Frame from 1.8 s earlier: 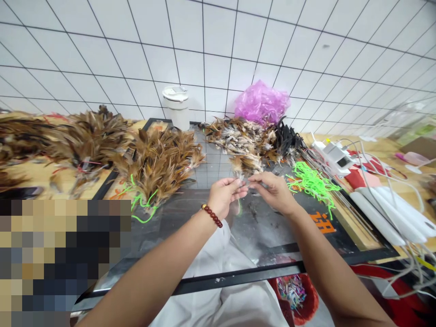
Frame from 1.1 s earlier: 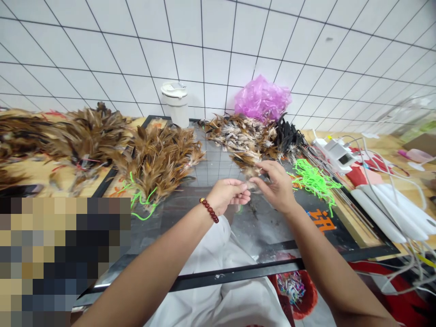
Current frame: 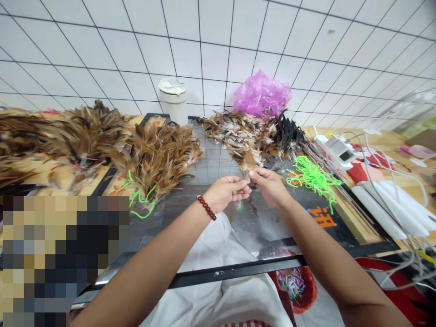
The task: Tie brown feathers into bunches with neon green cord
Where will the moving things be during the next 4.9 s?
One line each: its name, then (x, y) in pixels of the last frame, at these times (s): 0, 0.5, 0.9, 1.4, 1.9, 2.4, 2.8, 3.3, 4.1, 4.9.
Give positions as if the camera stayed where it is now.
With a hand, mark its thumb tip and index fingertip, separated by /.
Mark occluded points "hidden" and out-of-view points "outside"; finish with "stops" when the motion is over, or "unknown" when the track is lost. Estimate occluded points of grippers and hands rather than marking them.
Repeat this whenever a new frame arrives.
brown feather bunch with green cord: (248, 171) (237, 173) (228, 164) (242, 176) (244, 176) (235, 164) (234, 165) (235, 168) (238, 171) (243, 173)
left hand: (250, 182)/(246, 185) (244, 177)/(243, 180) (237, 171)/(236, 173) (244, 181)/(245, 185) (245, 188)/(246, 194) (240, 174)/(240, 179) (239, 174)/(240, 178) (241, 176)/(241, 180) (242, 179)/(239, 182) (246, 179)/(246, 182)
right hand: (249, 173)/(249, 180) (239, 187)/(247, 159) (261, 180)/(258, 179) (253, 185)/(252, 187) (257, 178)/(255, 180) (278, 174)/(277, 175) (259, 176)/(253, 172) (256, 177)/(255, 180) (258, 175)/(257, 176) (247, 177)/(249, 178)

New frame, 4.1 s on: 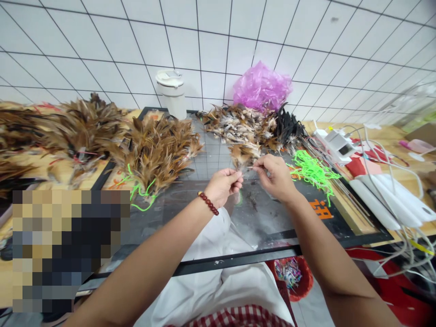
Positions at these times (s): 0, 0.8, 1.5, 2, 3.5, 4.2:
brown feather bunch with green cord: (238, 164) (242, 167) (252, 168) (244, 167) (225, 151) (242, 169)
left hand: (241, 173)/(238, 176) (246, 172)/(245, 176) (252, 180)/(252, 185) (246, 174)/(247, 175) (233, 162)/(234, 166) (245, 180)/(244, 185)
right hand: (258, 169)/(256, 170) (247, 171)/(248, 171) (248, 173)/(251, 178) (242, 183)/(246, 157) (253, 180)/(250, 177) (247, 177)/(242, 177)

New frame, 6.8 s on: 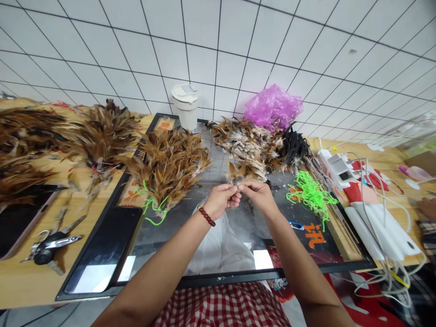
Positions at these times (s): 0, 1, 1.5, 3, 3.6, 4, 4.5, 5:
brown feather bunch with green cord: (235, 178) (246, 185) (249, 190) (234, 175) (226, 171) stops
left hand: (241, 187)/(240, 193) (252, 201)/(248, 207) (252, 202)/(249, 207) (240, 186)/(240, 189) (234, 182)/(235, 185) stops
right hand: (240, 187)/(239, 189) (245, 193)/(242, 197) (242, 194)/(243, 196) (246, 188)/(247, 173) (256, 172)/(255, 172) (246, 158)/(246, 157) (254, 181)/(253, 180) (257, 154)/(256, 155)

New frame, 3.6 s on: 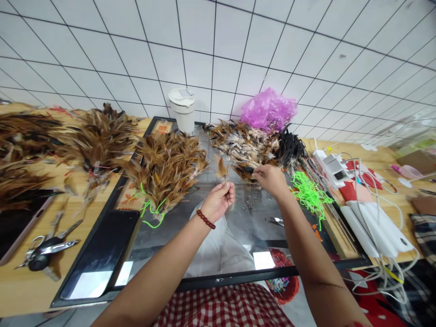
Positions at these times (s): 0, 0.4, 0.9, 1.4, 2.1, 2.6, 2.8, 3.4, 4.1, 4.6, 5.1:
brown feather bunch with green cord: (223, 174) (221, 173) (222, 173) (222, 173) (222, 172) (225, 173) (229, 175) (238, 179) (231, 176) stops
left hand: (232, 183)/(232, 186) (230, 183)/(231, 186) (230, 182)/(231, 185) (230, 183)/(231, 186) (230, 182)/(231, 185) (231, 183)/(233, 186) (234, 186)/(237, 188) (239, 190)/(239, 195) (234, 187)/(237, 189) stops
right hand: (254, 174)/(252, 174) (243, 160)/(243, 159) (252, 183)/(251, 181) (254, 156)/(253, 157) (245, 156)/(244, 156) (241, 174)/(243, 176) (234, 185)/(239, 186) (258, 166)/(257, 167) (269, 169)/(268, 169) (252, 187)/(249, 184) (239, 196)/(236, 191)

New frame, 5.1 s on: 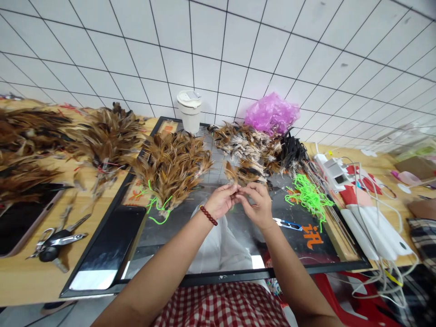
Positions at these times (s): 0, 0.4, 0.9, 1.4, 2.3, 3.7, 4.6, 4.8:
brown feather bunch with green cord: (234, 177) (228, 174) (225, 172) (238, 179) (241, 177) (247, 182) (239, 179) (237, 179)
left hand: (239, 186)/(239, 187) (236, 182)/(236, 184) (233, 179)/(234, 182) (244, 188)/(242, 193) (243, 187)/(240, 193) (248, 197)/(246, 202) (243, 190)/(244, 190) (242, 187)/(243, 189)
right hand: (243, 195)/(240, 190) (244, 187)/(244, 182) (250, 178)/(247, 179) (243, 190)/(243, 191) (251, 188)/(252, 178) (245, 194)/(242, 196) (244, 194)/(248, 175) (242, 194)/(246, 175)

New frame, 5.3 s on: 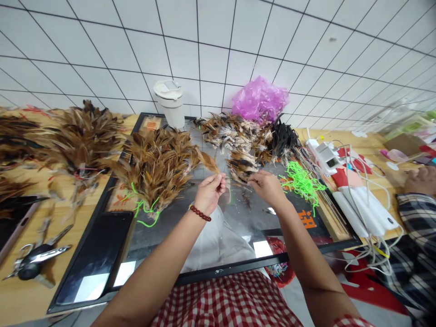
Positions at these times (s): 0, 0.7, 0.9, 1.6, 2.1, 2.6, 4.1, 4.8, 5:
brown feather bunch with green cord: (213, 167) (215, 170) (214, 169) (232, 175) (215, 167) (228, 173) (217, 168) (228, 173) (228, 173)
single brown feather: hidden hidden hidden hidden (236, 180) (242, 170) hidden hidden hidden
left hand: (225, 175)/(225, 176) (225, 176)/(225, 177) (225, 176)/(225, 177) (238, 186)/(237, 191) (224, 175)/(224, 176) (234, 181)/(234, 184) (228, 176)/(228, 180) (237, 186)/(235, 189) (236, 184)/(234, 187)
right hand: (250, 181)/(248, 181) (251, 183)/(251, 181) (251, 191)/(250, 194) (235, 184)/(236, 186) (243, 185)/(241, 184) (241, 180)/(241, 181) (238, 172)/(237, 166) (231, 183)/(236, 187) (239, 177)/(240, 172)

